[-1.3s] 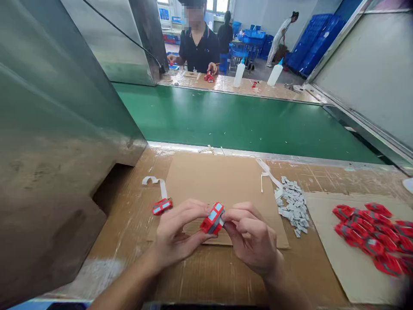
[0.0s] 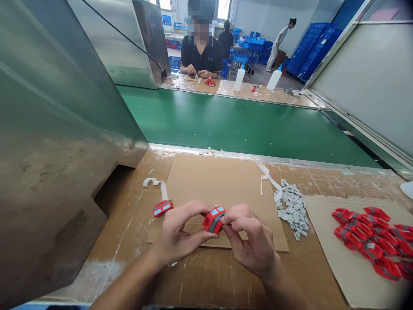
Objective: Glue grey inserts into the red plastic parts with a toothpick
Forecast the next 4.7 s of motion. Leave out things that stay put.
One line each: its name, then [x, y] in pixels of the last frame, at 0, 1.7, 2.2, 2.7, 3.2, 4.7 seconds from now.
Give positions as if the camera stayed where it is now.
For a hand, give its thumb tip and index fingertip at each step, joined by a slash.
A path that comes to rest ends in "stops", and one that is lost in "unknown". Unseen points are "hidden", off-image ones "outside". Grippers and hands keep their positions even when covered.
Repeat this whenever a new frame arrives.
red plastic part with blue windows: [163, 208] [174, 180] [186, 189] [173, 184] [176, 187] [207, 210]
toothpick: hidden [222, 215] [216, 212] [224, 207] [224, 209] [225, 212]
left hand: [218, 236]/[214, 215] [176, 185]/[175, 178] [193, 192]/[191, 182] [169, 175]/[173, 172] [190, 188]/[184, 172] [218, 215]/[217, 204]
right hand: [228, 226]/[230, 235] [288, 217]/[285, 213] [220, 215]/[218, 220] [227, 204]/[229, 206] [221, 208]/[223, 210] [230, 212]/[236, 212]

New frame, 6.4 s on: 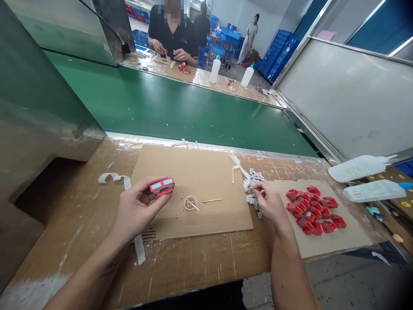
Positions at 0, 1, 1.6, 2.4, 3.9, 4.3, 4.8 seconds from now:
red plastic part with blue windows: [162, 187] [176, 195] [178, 201] [180, 206] [179, 212] stops
small grey insert: hidden [180, 200] [182, 207] [187, 205] [189, 211] stops
left hand: [174, 191]/[170, 180] [182, 209]/[178, 191] [183, 213]/[180, 196] [187, 223]/[182, 196] [186, 230]/[182, 203] [186, 234]/[185, 204] [185, 235]/[184, 204]
right hand: [254, 189]/[253, 191] [188, 202]/[179, 205] [187, 207]/[186, 202] [192, 206]/[186, 207] [195, 212]/[191, 216] [198, 215]/[199, 225] [197, 215]/[198, 225]

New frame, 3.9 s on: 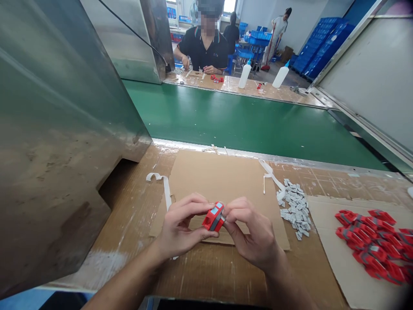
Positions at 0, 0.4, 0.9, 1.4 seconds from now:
right hand: [228, 220]/[226, 224] [231, 224]/[234, 235] [230, 224]/[233, 236] [229, 222]/[232, 231]

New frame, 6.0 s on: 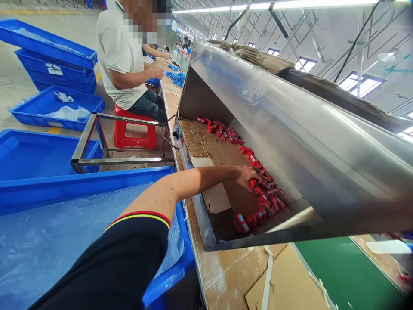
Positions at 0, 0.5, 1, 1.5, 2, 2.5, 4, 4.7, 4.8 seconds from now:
bunch of red plastic parts: [254, 183] [269, 241] outside outside outside stops

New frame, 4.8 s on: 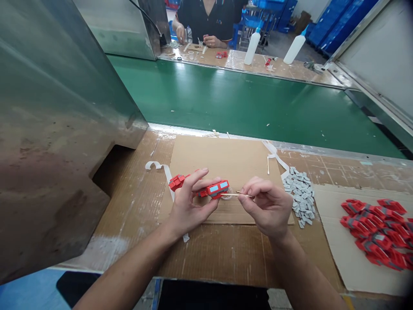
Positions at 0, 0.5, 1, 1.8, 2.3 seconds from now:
toothpick: [234, 195] [235, 194] [233, 196] [255, 208] [268, 215]
red plastic part with blue windows: [218, 189] [218, 189] [219, 190] [204, 177] [181, 165]
left hand: [219, 199]/[209, 171] [217, 200]/[209, 172] [217, 199]/[210, 172] [209, 185]/[194, 160] [192, 172]/[167, 147]
right hand: [240, 196]/[247, 200] [241, 195]/[248, 200] [238, 196]/[246, 201] [253, 197]/[239, 193] [364, 252]/[362, 246]

